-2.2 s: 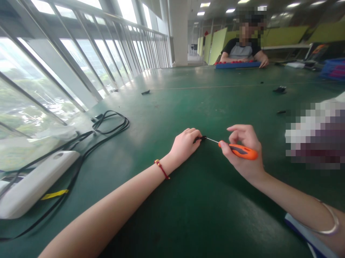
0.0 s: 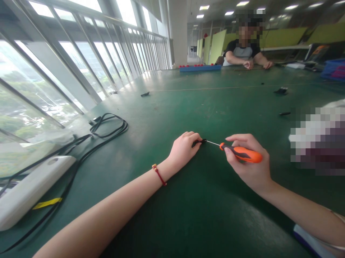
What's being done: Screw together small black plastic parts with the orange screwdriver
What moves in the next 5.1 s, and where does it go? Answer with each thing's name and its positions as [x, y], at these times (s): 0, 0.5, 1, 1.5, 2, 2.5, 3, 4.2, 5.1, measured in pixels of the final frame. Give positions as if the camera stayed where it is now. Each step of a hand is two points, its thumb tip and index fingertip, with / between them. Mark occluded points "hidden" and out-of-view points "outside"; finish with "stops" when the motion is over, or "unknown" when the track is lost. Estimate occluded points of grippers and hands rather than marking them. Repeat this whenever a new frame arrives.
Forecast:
orange screwdriver: [241, 153] [240, 151] [235, 149] [232, 150] [231, 150] [226, 147] [223, 153] [229, 147] [226, 146]
small black plastic part: [200, 142] [199, 140] [198, 140] [198, 140] [198, 140] [204, 142] [204, 152] [204, 144] [205, 144]
left hand: [199, 143]/[201, 144] [199, 142]/[201, 141] [198, 141]/[202, 140] [199, 142]/[201, 140] [200, 140]/[202, 140] [205, 144]/[206, 143] [206, 153]/[207, 153] [204, 147]/[205, 147] [206, 151]/[206, 151]
right hand: [225, 148]/[226, 142] [224, 145]/[223, 145] [220, 146]/[219, 143] [219, 148]/[217, 145] [218, 148]/[216, 146] [215, 149]/[213, 143] [211, 156]/[211, 154] [219, 147]/[216, 143] [217, 148]/[214, 143]

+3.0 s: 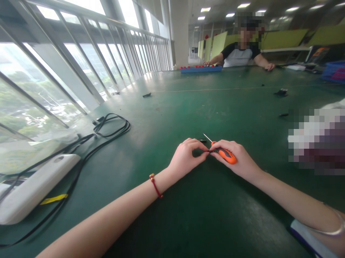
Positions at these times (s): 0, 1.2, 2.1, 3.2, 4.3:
orange screwdriver: [223, 153] [229, 147] [226, 146] [223, 146] [222, 147]
small black plastic part: [205, 151] [205, 144] [206, 144] [155, 134] [120, 143]
left hand: [207, 153]/[208, 153] [205, 146]/[205, 147] [207, 151]/[207, 150] [156, 139]/[156, 139] [119, 146]/[116, 146]
right hand: [212, 155]/[211, 153] [220, 147]/[216, 143] [217, 148]/[214, 143] [217, 150]/[213, 146] [217, 151]/[213, 147]

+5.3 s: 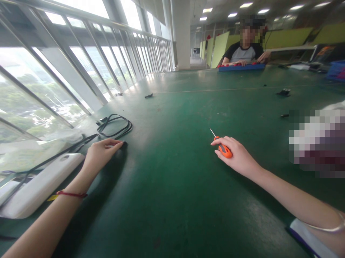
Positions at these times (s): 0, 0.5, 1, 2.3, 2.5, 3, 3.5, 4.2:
orange screwdriver: [223, 148] [223, 148] [223, 148] [239, 155] [237, 155] [237, 143] [225, 125] [227, 122]
small black plastic part: [123, 145] [181, 144] [204, 147] [198, 142] [197, 142] [199, 142] [206, 145] [207, 146]
left hand: [124, 145]/[121, 145] [181, 143]/[181, 145] [205, 148]/[206, 149] [198, 143]/[200, 143] [198, 144]/[201, 143] [201, 144]/[203, 143] [206, 148]/[207, 146] [207, 149]/[207, 146]
right hand: [217, 152]/[212, 148] [215, 150]/[213, 146] [214, 151]/[212, 146] [226, 151]/[227, 152] [226, 151]/[226, 152] [227, 139]/[235, 135] [217, 112]/[223, 127] [220, 115]/[223, 113]

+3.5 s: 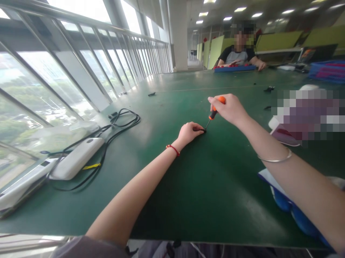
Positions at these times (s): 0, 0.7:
right hand: [209, 99]/[213, 111] [211, 101]/[214, 101]

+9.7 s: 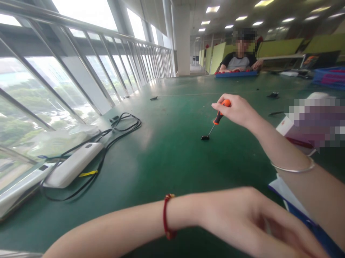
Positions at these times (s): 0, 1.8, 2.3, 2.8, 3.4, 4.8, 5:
orange screwdriver: [220, 114] hidden hidden hidden [215, 136] [217, 134] [218, 134]
small black plastic part: [205, 138] [203, 135] [204, 136] [203, 135] [204, 135] [140, 132] [142, 132]
left hand: [290, 229]/[296, 244] [203, 137]/[206, 137] [204, 137]/[205, 137] [203, 136]/[205, 137] [203, 138]/[205, 138] [141, 132]/[140, 132] [140, 134]/[139, 133]

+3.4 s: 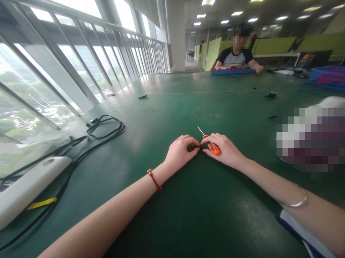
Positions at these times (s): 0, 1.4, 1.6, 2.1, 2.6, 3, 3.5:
small black plastic part: [198, 147] [119, 142] [122, 142] [120, 140] [118, 139] stops
left hand: [197, 148]/[199, 148] [122, 141]/[121, 140] [121, 143]/[121, 142] [119, 140]/[117, 138] [119, 140]/[118, 140] stops

